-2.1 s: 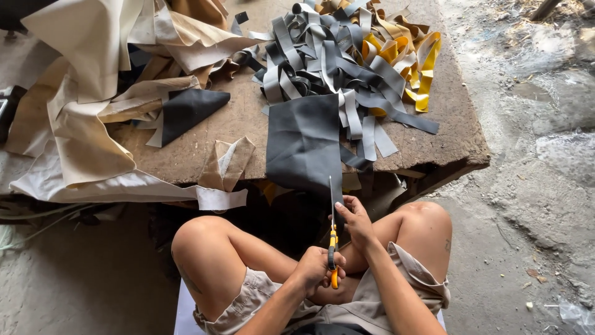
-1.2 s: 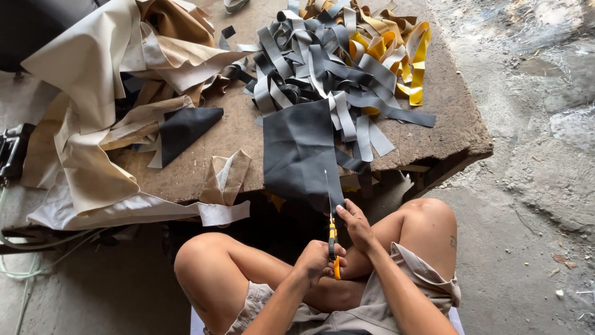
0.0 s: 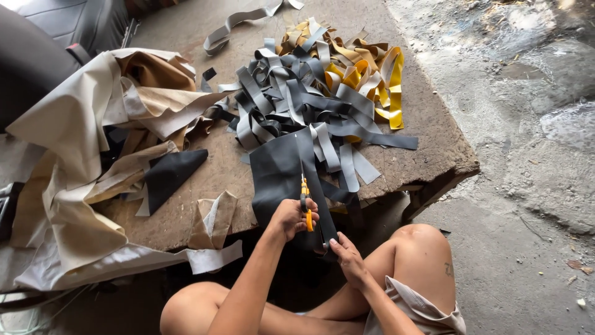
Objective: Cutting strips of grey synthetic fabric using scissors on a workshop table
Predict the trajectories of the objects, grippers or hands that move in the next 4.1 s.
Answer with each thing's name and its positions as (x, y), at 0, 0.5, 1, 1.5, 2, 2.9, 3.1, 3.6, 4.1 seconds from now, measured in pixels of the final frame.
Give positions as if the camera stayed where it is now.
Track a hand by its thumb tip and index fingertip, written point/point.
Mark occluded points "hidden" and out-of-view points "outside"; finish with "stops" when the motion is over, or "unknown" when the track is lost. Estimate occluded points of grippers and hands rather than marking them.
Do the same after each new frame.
yellow-handled scissors: (305, 189) (296, 138) (289, 234) (293, 215) (287, 210) (284, 199) (294, 205) (270, 197) (279, 200)
dark grey fabric sheet: (284, 181) (285, 185) (285, 185) (285, 185) (298, 178) (305, 130) (309, 134) (306, 135) (305, 146)
dark grey fabric strip: (317, 194) (330, 193) (333, 196) (311, 124) hidden hidden hidden hidden hidden
left hand: (313, 205)/(316, 208) (302, 161)/(305, 162) (298, 254)/(295, 263) (306, 229)/(307, 237) (303, 225)/(304, 230) (300, 219)/(302, 223) (309, 225)/(308, 229) (285, 210)/(290, 209) (293, 215)/(294, 221)
right hand: (330, 240)/(326, 240) (336, 232)/(331, 231) (335, 230)/(330, 227) (314, 126)/(311, 114) (320, 231)/(338, 223) (319, 129)/(325, 129) (308, 174)/(326, 163) (297, 170)/(308, 165) (312, 149)/(324, 156)

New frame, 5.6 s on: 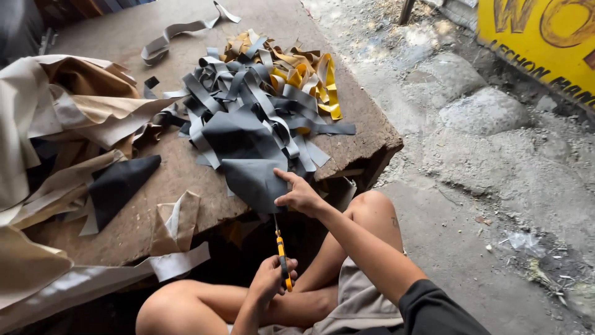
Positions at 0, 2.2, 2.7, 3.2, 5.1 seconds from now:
yellow-handled scissors: (280, 244) hidden hidden (279, 257) (299, 261)
dark grey fabric sheet: (246, 156) hidden hidden (242, 167) (265, 203)

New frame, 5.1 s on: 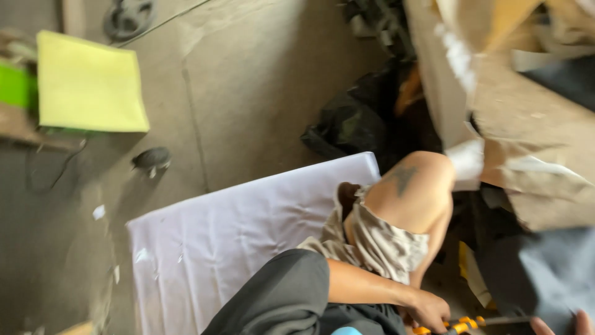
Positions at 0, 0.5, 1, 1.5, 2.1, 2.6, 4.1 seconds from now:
yellow-handled scissors: (467, 325) (462, 320) (471, 315) (498, 325) (509, 333) outside (502, 334)
dark grey fabric sheet: (544, 277) (586, 276) outside outside outside outside outside
left hand: (443, 334)/(432, 331) outside/(431, 329) outside/(436, 322) outside outside outside outside
right hand: (523, 326)/(543, 307) (526, 318)/(581, 317) (542, 327)/(587, 324) (545, 330)/outside outside outside outside

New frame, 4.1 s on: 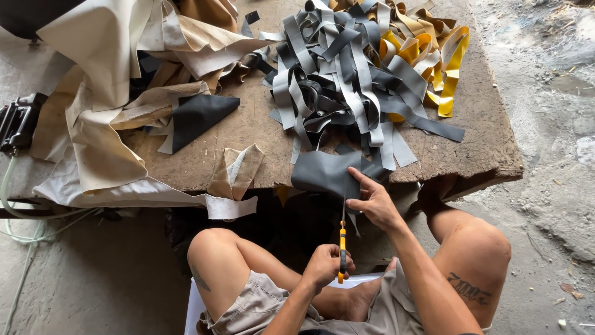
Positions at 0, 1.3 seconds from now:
dark grey fabric sheet: (330, 174) (330, 192)
right hand: (347, 203)/(349, 168) (340, 199)/(364, 176)

